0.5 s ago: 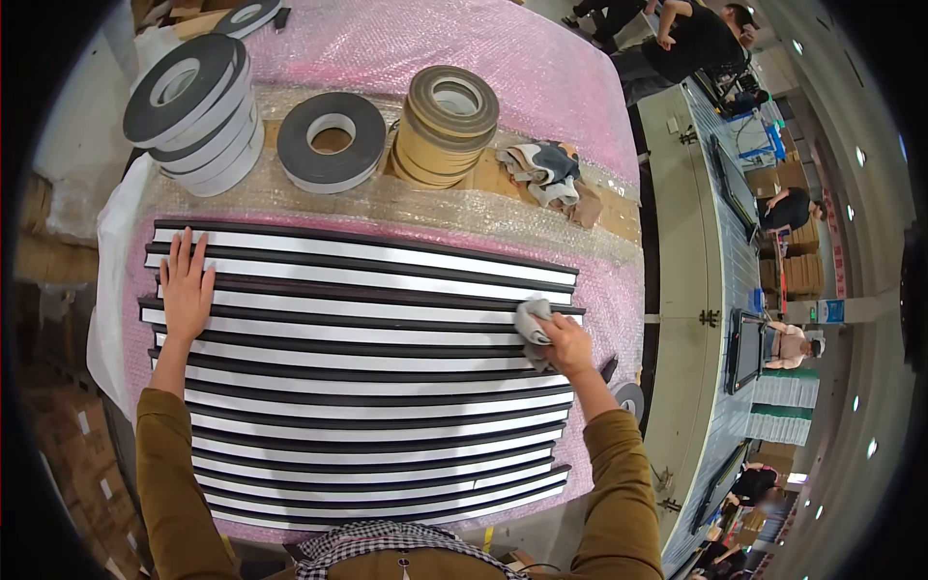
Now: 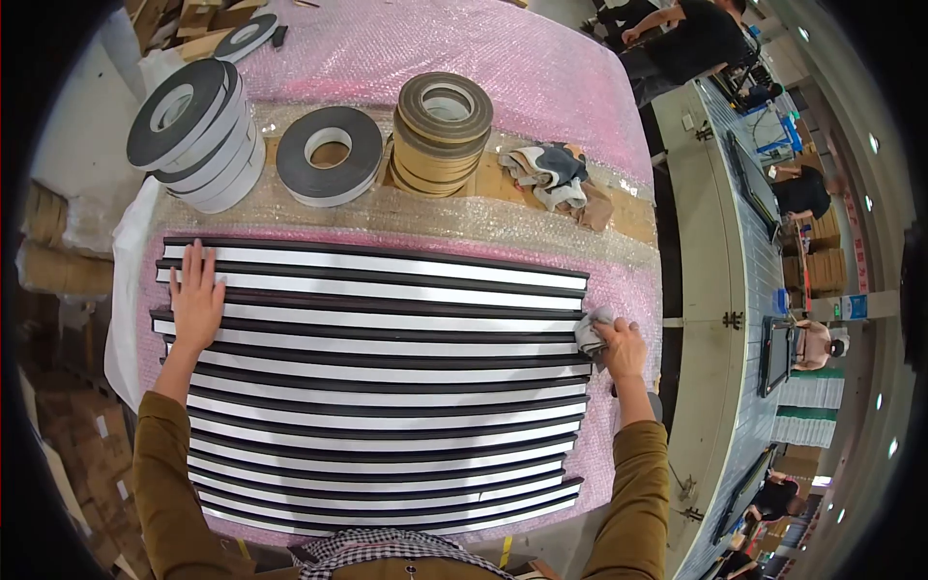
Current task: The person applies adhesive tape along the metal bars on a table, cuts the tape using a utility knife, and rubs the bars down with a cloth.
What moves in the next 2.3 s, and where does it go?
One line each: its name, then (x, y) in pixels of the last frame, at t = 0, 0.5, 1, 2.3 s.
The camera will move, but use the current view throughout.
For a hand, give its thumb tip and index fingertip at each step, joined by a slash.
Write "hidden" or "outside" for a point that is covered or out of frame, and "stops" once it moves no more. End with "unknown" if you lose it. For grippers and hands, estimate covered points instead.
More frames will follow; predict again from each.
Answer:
grey wiping cloth: (592, 335) (622, 333) (237, 262) (582, 299)
left hand: (213, 281)/(208, 248) (338, 272)/(337, 248) (221, 269)/(216, 239) (221, 263)/(222, 241)
right hand: (606, 342)/(596, 325) (622, 340)/(625, 326) (249, 285)/(241, 252) (593, 307)/(588, 289)

